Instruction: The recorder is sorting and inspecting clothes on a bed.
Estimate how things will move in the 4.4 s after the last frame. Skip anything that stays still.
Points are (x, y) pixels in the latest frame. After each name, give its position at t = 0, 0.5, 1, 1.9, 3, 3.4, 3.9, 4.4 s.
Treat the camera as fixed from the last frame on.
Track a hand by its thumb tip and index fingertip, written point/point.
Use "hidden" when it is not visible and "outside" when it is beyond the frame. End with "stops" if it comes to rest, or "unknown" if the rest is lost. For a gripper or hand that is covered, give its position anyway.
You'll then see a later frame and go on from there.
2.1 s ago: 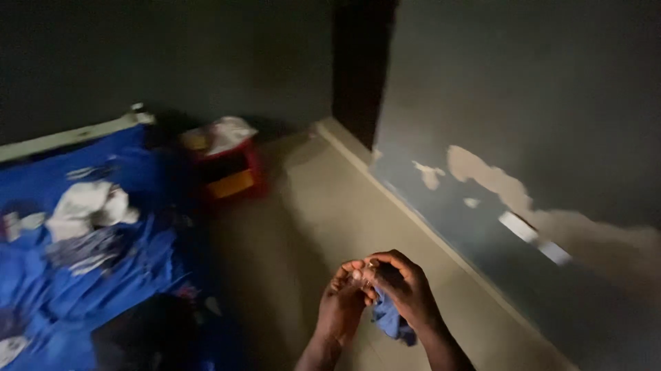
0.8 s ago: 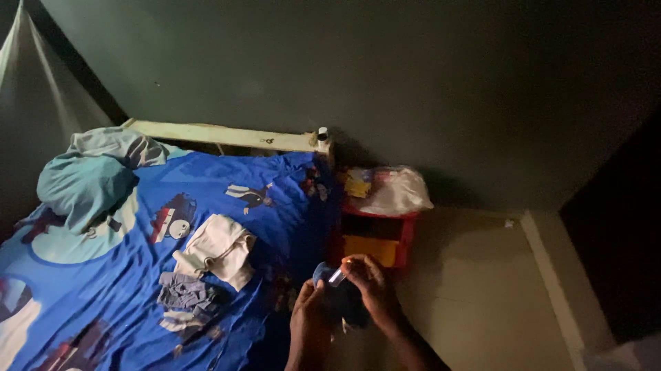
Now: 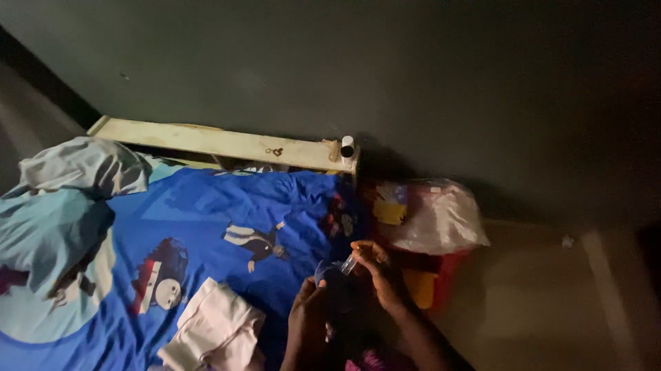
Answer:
blue cloth: (341, 294) (344, 184) (346, 160) (338, 148) (338, 140) (339, 142) (340, 142) (339, 131)
small clear bottle: (350, 264) (348, 176) (349, 153) hidden hidden hidden hidden hidden
left hand: (322, 282)/(330, 280) (333, 176)/(340, 177) (339, 150)/(343, 151) (333, 144)/(334, 143) (330, 136)/(331, 134) (332, 138)/(332, 135) (334, 140)/(334, 136) (332, 129)/(335, 125)
right hand: (357, 253)/(353, 247) (355, 167)/(354, 166) (353, 148)/(353, 148) (352, 144)/(347, 138) (348, 141)/(349, 139) stops

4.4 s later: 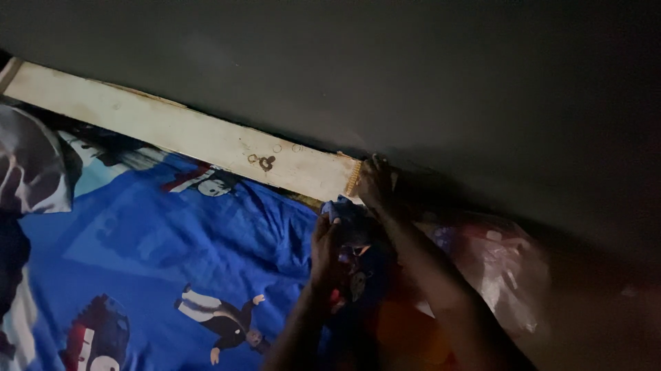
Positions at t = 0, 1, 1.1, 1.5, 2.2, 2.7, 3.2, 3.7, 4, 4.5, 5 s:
blue cloth: (351, 225) (347, 223) (348, 224) (349, 222) (342, 277) outside outside outside outside hidden hidden
left hand: (340, 220)/(345, 208) (338, 220)/(339, 207) (338, 220)/(339, 207) (340, 221)/(343, 213) (328, 278)/(333, 270) outside outside outside outside unknown
right hand: (358, 180)/(361, 169) (354, 191)/(363, 166) (354, 191)/(362, 167) (360, 193)/(361, 175) (358, 260)/(353, 249) (290, 349)/(277, 358) outside outside outside unknown

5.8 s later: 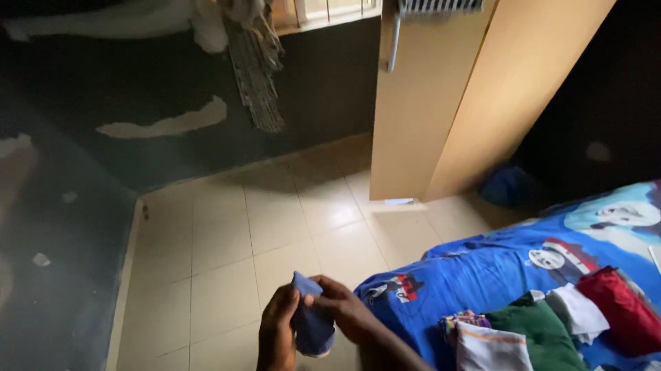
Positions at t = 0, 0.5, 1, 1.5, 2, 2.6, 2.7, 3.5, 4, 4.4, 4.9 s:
blue cloth: (312, 322) (318, 208) (361, 145) (387, 143) (464, 139) (624, 166) (655, 178) outside (627, 278) (615, 269) outside
long white comb: (656, 258) (656, 258) (656, 258) (656, 258) (656, 258) (656, 258) (656, 258) (656, 258) (657, 327) (640, 318) outside
left hand: (294, 290)/(302, 283) (313, 196)/(314, 200) (349, 129)/(354, 138) (395, 123)/(399, 131) (468, 133)/(468, 142) (626, 158)/(630, 167) (652, 170)/(655, 177) outside (646, 307)/outside (629, 298)/(629, 299) outside
right hand: (309, 296)/(300, 284) (329, 192)/(330, 199) (380, 134)/(377, 141) (394, 134)/(393, 138) (479, 131)/(477, 133) (629, 147)/outside (656, 162)/outside outside (642, 287)/(644, 297) (624, 272)/(625, 283) outside

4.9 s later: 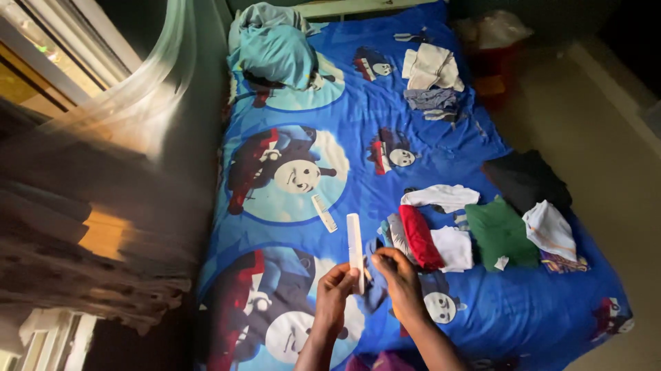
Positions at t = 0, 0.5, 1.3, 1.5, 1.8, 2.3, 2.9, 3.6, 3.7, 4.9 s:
blue cloth: (376, 278) (367, 279) (370, 289) (359, 287) (371, 275) (339, 265) (355, 272) hidden hidden (339, 291)
long white comb: (355, 253) (351, 244) (345, 260) (330, 251) (312, 242) (319, 243) (333, 255) (330, 260) (330, 259) (333, 266)
left hand: (354, 270)/(362, 267) (351, 265)/(356, 261) (337, 238)/(342, 239) (315, 230)/(319, 231) (294, 230)/(298, 229) (297, 242)/(295, 243) (338, 274)/(340, 254) (329, 260)/(332, 248) stops
right hand: (376, 260)/(375, 256) (355, 247)/(360, 243) (348, 267)/(350, 265) (353, 279)/(355, 275) (361, 275)/(359, 260) (335, 265)/(333, 257) (347, 245)/(343, 238) (327, 258)/(326, 250) (326, 259)/(325, 250) (326, 247)/(326, 239)

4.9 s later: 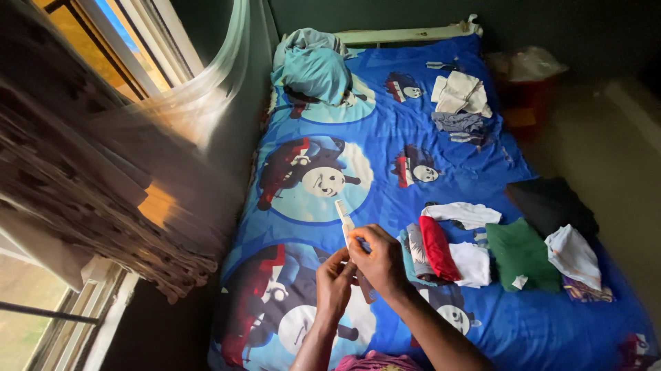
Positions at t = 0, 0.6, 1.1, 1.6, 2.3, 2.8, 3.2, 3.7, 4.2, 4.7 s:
blue cloth: (364, 280) (367, 275) (372, 282) (372, 289) (368, 285) (362, 288) (357, 283) (354, 276) (357, 289) (337, 282)
long white comb: (357, 263) (359, 266) (355, 262) (351, 263) (350, 264) (344, 268) (339, 266) (337, 267) (329, 266) (321, 266)
left hand: (356, 258)/(359, 248) (361, 262)/(363, 253) (358, 257)/(360, 245) (357, 255)/(356, 245) (356, 258)/(358, 249) (343, 258)/(347, 249) (341, 261)/(344, 251) (338, 262)/(341, 251) (330, 261)/(332, 251) (322, 262)/(319, 246)
right hand: (355, 239)/(356, 232) (357, 225)/(357, 219) (356, 224)/(354, 218) (353, 237)/(352, 231) (354, 233)/(351, 231) (344, 247)/(342, 242) (340, 241)/(339, 235) (338, 224)/(336, 219) (346, 232)/(346, 229) (332, 239)/(332, 235)

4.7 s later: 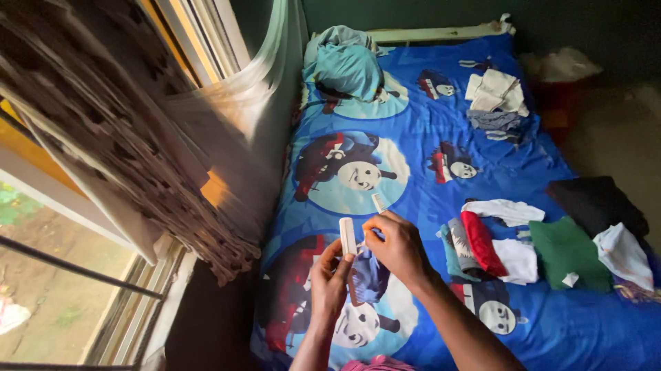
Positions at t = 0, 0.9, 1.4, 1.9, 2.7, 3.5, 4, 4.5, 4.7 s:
blue cloth: (370, 275) (370, 281) (387, 270) (380, 276) (370, 281) (378, 294) (363, 283) (364, 275) (368, 276)
long white comb: (350, 260) (345, 260) (349, 259) (349, 257) (350, 253) (345, 258) (344, 255) (338, 248) (338, 251)
left hand: (352, 255)/(348, 240) (347, 256)/(342, 238) (351, 261)/(347, 244) (349, 257)/(343, 240) (353, 260)/(344, 238) (333, 247)/(338, 244) (333, 249)/(335, 244) (329, 247)/(331, 242) (327, 249)/(329, 242)
right hand: (366, 233)/(366, 229) (347, 233)/(342, 238) (356, 242)/(350, 248) (358, 246)/(357, 247) (344, 237)/(345, 234) (360, 259)/(357, 255) (359, 248)/(359, 240) (345, 245)/(349, 240) (350, 241)/(352, 237)

